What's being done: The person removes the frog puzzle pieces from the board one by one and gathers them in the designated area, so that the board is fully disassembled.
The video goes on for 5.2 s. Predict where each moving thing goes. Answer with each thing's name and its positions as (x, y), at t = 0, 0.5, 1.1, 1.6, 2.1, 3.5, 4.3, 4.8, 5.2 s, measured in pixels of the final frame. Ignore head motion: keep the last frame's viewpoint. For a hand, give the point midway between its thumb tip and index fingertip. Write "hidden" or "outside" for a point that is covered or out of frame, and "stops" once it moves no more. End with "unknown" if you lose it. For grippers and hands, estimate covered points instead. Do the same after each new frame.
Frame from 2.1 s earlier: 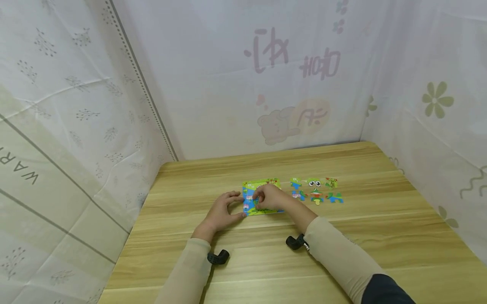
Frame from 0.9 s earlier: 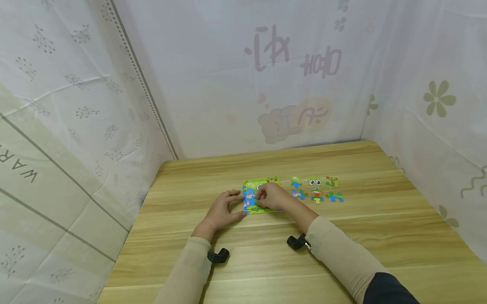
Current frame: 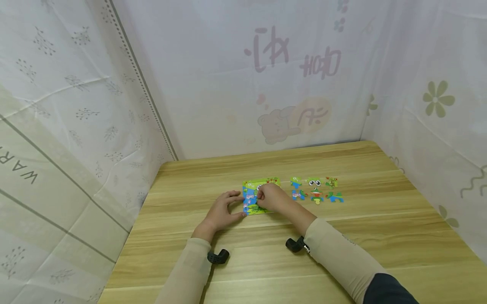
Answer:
blue and green corner puzzle piece with lotus: (253, 207) (253, 207) (257, 206) (266, 205) (278, 205) (299, 208) stops
right hand: (253, 203) (253, 203) (257, 202) (268, 202) (279, 202) (300, 209) stops

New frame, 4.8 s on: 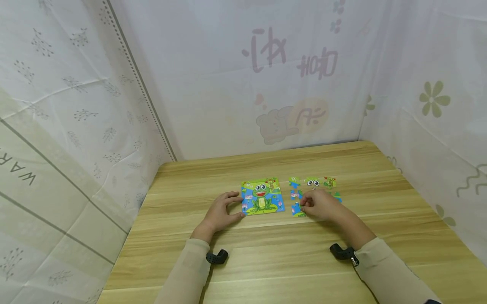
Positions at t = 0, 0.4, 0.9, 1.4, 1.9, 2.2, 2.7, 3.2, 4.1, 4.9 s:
right hand: (297, 210) (298, 210) (298, 210) (296, 207) (291, 202) (283, 202) (271, 202) (265, 205) (259, 206) (259, 207)

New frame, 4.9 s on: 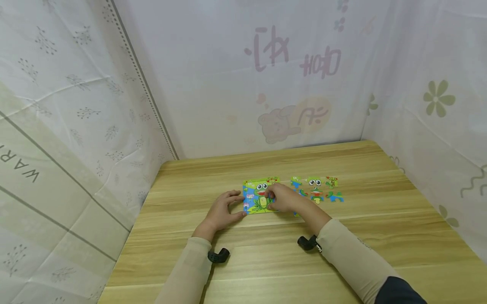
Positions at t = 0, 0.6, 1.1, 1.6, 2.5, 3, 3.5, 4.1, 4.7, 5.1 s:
green frog belly puzzle piece: (263, 204) (264, 203) (264, 203) (265, 203) (271, 202) (282, 201) (293, 199) (306, 199) (315, 204) (318, 207)
right hand: (261, 206) (264, 204) (264, 203) (264, 203) (271, 201) (283, 200) (295, 200) (308, 200) (318, 204) (321, 207)

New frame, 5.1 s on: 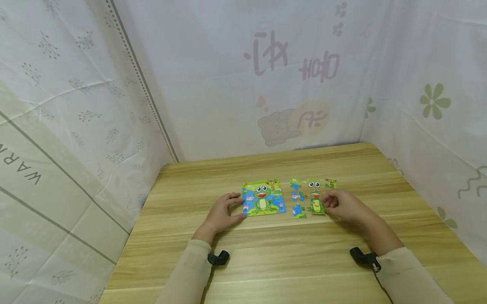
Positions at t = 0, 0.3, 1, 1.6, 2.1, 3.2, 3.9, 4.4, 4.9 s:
right hand: (320, 208) (322, 210) (323, 212) (323, 212) (323, 212) (303, 203) (282, 202) (274, 205) (274, 208)

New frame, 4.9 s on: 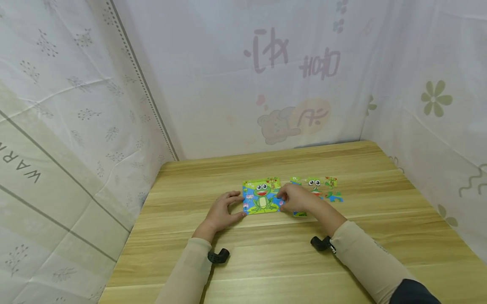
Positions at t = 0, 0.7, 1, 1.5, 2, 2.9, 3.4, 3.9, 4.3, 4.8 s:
mostly blue corner puzzle piece: (279, 205) (278, 205) (278, 205) (277, 202) (276, 199) (291, 198) (306, 199) (322, 202) (332, 205) (339, 212)
right hand: (274, 206) (274, 206) (274, 205) (274, 201) (274, 198) (291, 196) (307, 197) (323, 199) (333, 202) (341, 209)

